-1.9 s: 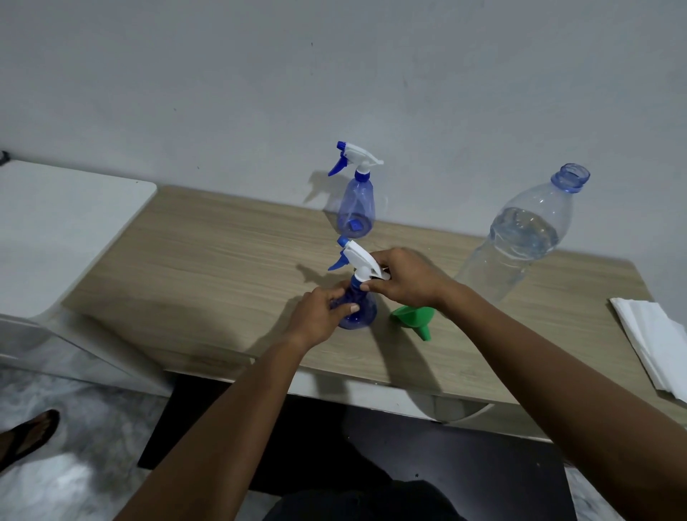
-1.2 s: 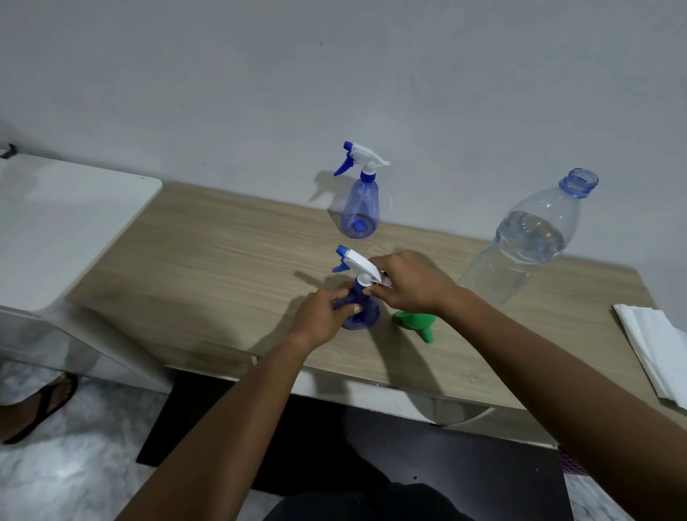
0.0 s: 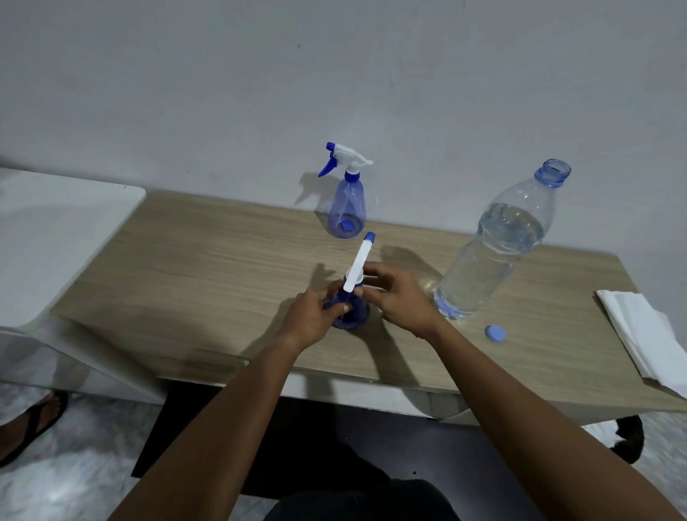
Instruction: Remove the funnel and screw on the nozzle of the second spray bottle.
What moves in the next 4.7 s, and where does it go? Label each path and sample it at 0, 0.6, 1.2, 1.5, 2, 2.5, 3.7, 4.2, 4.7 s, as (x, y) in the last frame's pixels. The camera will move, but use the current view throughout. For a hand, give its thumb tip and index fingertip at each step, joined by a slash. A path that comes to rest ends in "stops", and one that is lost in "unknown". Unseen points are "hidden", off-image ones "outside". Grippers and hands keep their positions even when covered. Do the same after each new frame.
left hand: (347, 306)/(347, 292) (342, 307)/(343, 310) (350, 307)/(346, 300) (348, 307)/(349, 299) (343, 306)/(340, 309) (351, 308)/(350, 297) (348, 309)/(348, 296) (350, 307)/(350, 290) (344, 307)/(342, 304)
right hand: (358, 292)/(353, 274) (340, 286)/(358, 281) (357, 289)/(350, 276) (345, 288)/(353, 278) (342, 304)/(361, 280) (357, 290)/(352, 279) (343, 297)/(357, 279) (353, 291)/(348, 278) (356, 294)/(350, 279)

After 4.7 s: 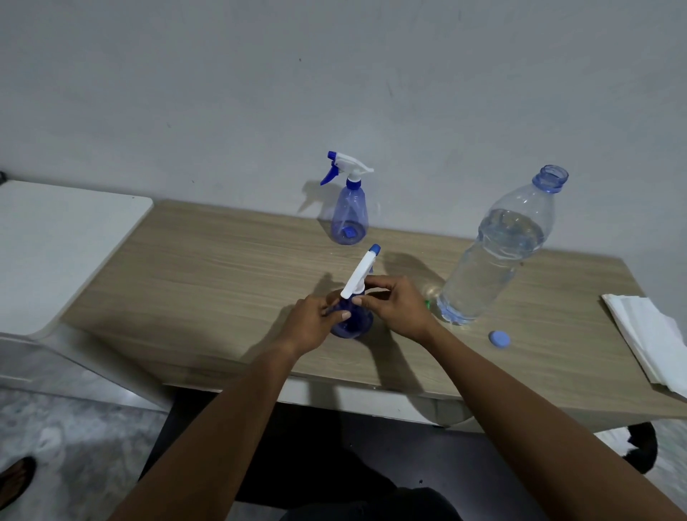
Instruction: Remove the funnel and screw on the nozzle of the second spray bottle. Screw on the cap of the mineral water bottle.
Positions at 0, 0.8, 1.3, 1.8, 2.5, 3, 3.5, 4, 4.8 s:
round blue spray bottle: (352, 318) (334, 365) (331, 390) (335, 377) (384, 250) (387, 226) (396, 225) stops
white and blue spray nozzle: (360, 273) (335, 294) (334, 316) (340, 303) (392, 208) (392, 190) stops
clear mineral water bottle: (500, 248) (500, 248) (500, 248) (500, 248) (500, 248) (500, 248) (500, 248) (497, 246) (512, 257)
blue bottle cap: (499, 338) (499, 338) (499, 338) (499, 338) (499, 338) (499, 338) (499, 338) (500, 339) (564, 154)
left hand: (346, 313)/(345, 310) (331, 349)/(335, 337) (332, 367)/(330, 363) (335, 356)/(335, 351) (371, 257)/(379, 250) (382, 239)/(378, 227) (386, 265)/(386, 253) (525, 272)/(494, 238) (551, 232)/(505, 185)
right hand: (359, 300)/(353, 286) (325, 321)/(338, 299) (327, 330)/(327, 327) (330, 320)/(337, 305) (393, 236)/(394, 217) (403, 235)/(403, 223) (410, 268)/(409, 252) (494, 346)/(494, 333) (575, 168)/(560, 147)

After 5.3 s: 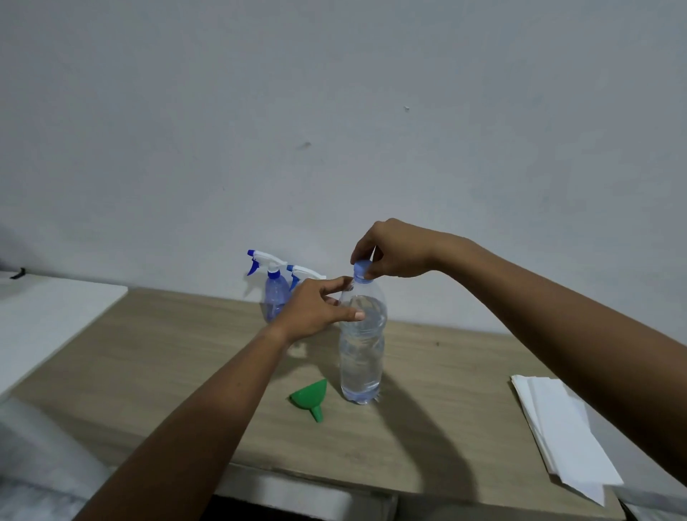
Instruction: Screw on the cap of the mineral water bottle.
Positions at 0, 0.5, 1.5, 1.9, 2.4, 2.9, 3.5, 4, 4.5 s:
green funnel: (310, 397) (310, 397) (310, 397) (310, 397) (310, 397) (308, 400) (293, 375) (324, 343) (345, 324)
clear mineral water bottle: (362, 338) (362, 337) (361, 338) (361, 336) (359, 332) (361, 331) (363, 332) (372, 306) (383, 274)
blue bottle cap: (363, 269) (363, 269) (361, 270) (360, 270) (362, 271) (366, 274) (369, 275) (376, 251) (387, 225)
left hand: (363, 317)/(350, 282) (363, 318)/(348, 282) (361, 318)/(350, 285) (361, 315)/(349, 285) (342, 368)/(337, 336) (295, 399)/(320, 378) (297, 387)/(289, 366) (327, 347)/(316, 336) (342, 327)/(338, 318)
right hand: (362, 269)/(354, 266) (372, 278)/(354, 269) (347, 272)/(375, 273) (353, 274)/(365, 274) (342, 328)/(367, 288) (340, 348)/(365, 319) (337, 362)/(371, 326) (348, 328)/(377, 301) (361, 294)/(388, 274)

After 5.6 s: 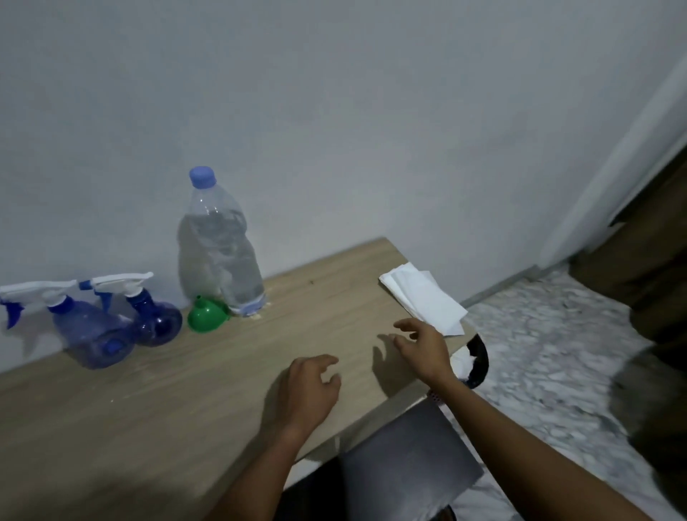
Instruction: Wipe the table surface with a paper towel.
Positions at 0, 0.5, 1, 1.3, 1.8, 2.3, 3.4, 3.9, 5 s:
white paper towel sheet: (429, 300) (439, 295) (434, 299) (441, 291) (448, 292) (461, 264) (276, 356) (112, 402) (115, 404)
left hand: (339, 376)/(337, 360) (419, 308)/(409, 292) (413, 309)/(407, 298) (415, 307)/(406, 295) (426, 315)/(407, 301) (429, 313)/(414, 295) (213, 428)/(200, 400) (134, 481)/(93, 447) (132, 483)/(82, 448)
right hand: (394, 338)/(393, 326) (456, 309)/(457, 307) (433, 280)/(432, 278) (439, 268)/(436, 267) (430, 281)/(439, 274) (456, 242)/(450, 241) (262, 356)/(246, 347) (103, 405)/(91, 391) (123, 441)/(101, 426)

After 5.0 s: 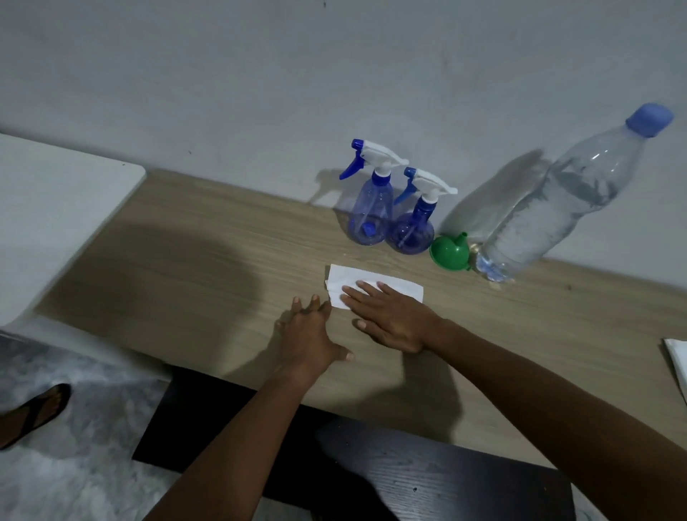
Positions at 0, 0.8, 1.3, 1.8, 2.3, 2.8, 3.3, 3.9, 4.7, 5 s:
white paper towel sheet: (375, 288) (412, 380) (429, 398) (445, 263) (445, 295) (442, 307) (439, 349) (461, 426) (495, 302) (482, 291)
left hand: (354, 356)/(327, 299) (366, 429)/(341, 354) (395, 431)/(364, 362) (407, 417)/(390, 338) (407, 418)/(389, 339) (408, 418)/(389, 340) (405, 417)/(388, 342) (417, 423)/(416, 355) (487, 405)/(461, 339) (415, 374)/(387, 320)
right hand: (360, 318)/(345, 293) (393, 421)/(378, 381) (462, 408)/(435, 394) (464, 289)/(445, 275) (431, 317)/(420, 296) (446, 334)/(431, 308) (438, 385)/(425, 351) (497, 451)/(466, 432) (508, 323)/(508, 293) (461, 320)/(460, 286)

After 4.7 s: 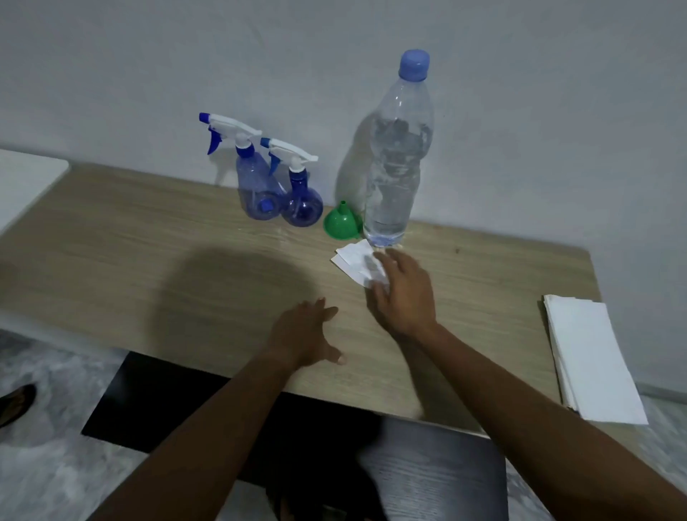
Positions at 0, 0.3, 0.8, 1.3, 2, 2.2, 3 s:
white paper towel sheet: (363, 263) (358, 255) (334, 240) (276, 235) (244, 328) (287, 354) (606, 425)
left hand: (343, 358)/(334, 300) (278, 331)/(262, 285) (279, 334)/(260, 282) (204, 341)/(196, 291) (200, 361)/(206, 313) (235, 380)/(247, 340) (520, 421)/(526, 378)
right hand: (373, 282)/(378, 255) (333, 282)/(343, 253) (309, 271)/(318, 242) (252, 259)/(262, 237) (226, 365)/(233, 332) (260, 389)/(274, 354) (627, 416)/(622, 413)

